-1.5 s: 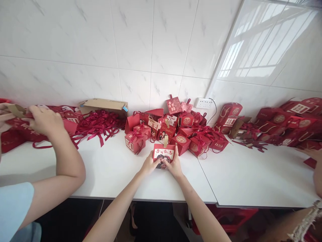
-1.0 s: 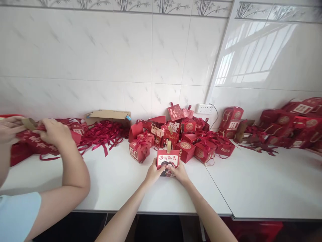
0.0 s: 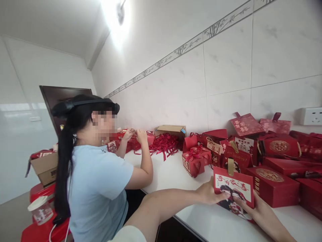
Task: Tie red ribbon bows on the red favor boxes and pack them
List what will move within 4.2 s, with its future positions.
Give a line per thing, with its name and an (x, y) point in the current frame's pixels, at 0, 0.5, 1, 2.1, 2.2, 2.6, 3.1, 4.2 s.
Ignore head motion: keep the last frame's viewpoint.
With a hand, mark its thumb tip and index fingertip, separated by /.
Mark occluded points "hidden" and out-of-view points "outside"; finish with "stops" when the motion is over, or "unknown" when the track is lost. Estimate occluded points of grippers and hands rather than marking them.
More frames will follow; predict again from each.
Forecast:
red favor box with cartoon wedding couple and gold loop: (234, 193) (236, 183) (232, 174) (237, 177) stops
left hand: (231, 197)/(229, 183) (229, 184)/(225, 173) (229, 176)/(225, 169) (231, 184)/(231, 176) (229, 181)/(231, 177) (230, 179)/(231, 176) (230, 180)/(231, 174) (214, 162)/(212, 165)
right hand: (235, 197)/(238, 189) (234, 185)/(240, 182) (236, 177)/(244, 171) (240, 183)/(246, 176) stops

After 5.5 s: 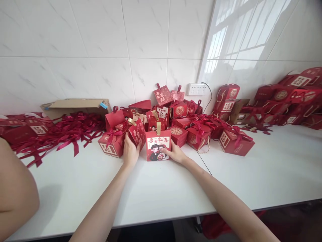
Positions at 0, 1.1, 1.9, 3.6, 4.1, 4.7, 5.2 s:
red favor box with cartoon wedding couple and gold loop: (158, 146) (158, 154) (154, 153) (153, 159) (152, 161) (153, 162) (152, 156)
left hand: (140, 142)/(128, 132) (146, 145)/(148, 145) (145, 143)/(146, 141) (150, 145)/(150, 147) (149, 146)/(151, 146) (150, 146)/(150, 145) (151, 144)/(148, 140)

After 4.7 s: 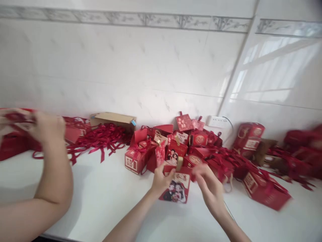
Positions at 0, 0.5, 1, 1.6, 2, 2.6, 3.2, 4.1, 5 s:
red favor box with cartoon wedding couple and gold loop: (176, 185) (175, 179) (177, 182) (177, 181) (178, 182) (178, 182) (174, 185) (179, 186) (176, 177)
left hand: (174, 167)/(174, 166) (175, 166)/(172, 161) (176, 167)/(174, 168) (177, 166)/(180, 166) (177, 166)/(180, 165) (176, 166)/(179, 164) (176, 171)/(183, 166) (175, 174)/(181, 167) (172, 184)/(171, 167)
right hand: (195, 173)/(191, 175) (181, 169)/(182, 167) (181, 168)/(183, 170) (182, 166)/(183, 170) (182, 167)/(180, 167) (181, 166)/(181, 169) (179, 172)/(181, 171) (182, 170)/(181, 170) unknown

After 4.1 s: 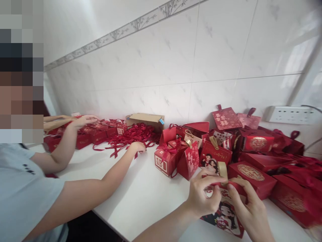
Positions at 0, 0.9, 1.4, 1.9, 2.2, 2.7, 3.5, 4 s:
red favor box with cartoon wedding couple and gold loop: (224, 207) (218, 192) (218, 192) (218, 195) (215, 195) (224, 198) (231, 208) (232, 210)
left hand: (216, 187)/(226, 180) (212, 200)/(210, 177) (210, 200)/(209, 175) (210, 200)/(208, 174) (209, 198)/(207, 172) (214, 183)/(205, 157) (227, 179)/(230, 176) (224, 181)/(232, 175)

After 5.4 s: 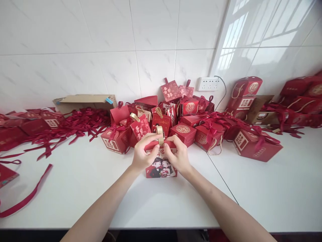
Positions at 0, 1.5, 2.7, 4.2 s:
red favor box with cartoon wedding couple and gold loop: (162, 161) (160, 165) (161, 161) (162, 174)

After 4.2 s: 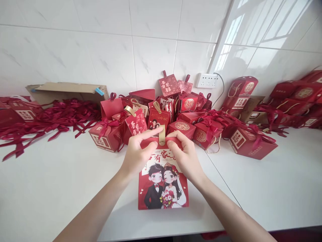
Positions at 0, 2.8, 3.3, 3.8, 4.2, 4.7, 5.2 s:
right hand: (169, 141)/(167, 144) outside unknown

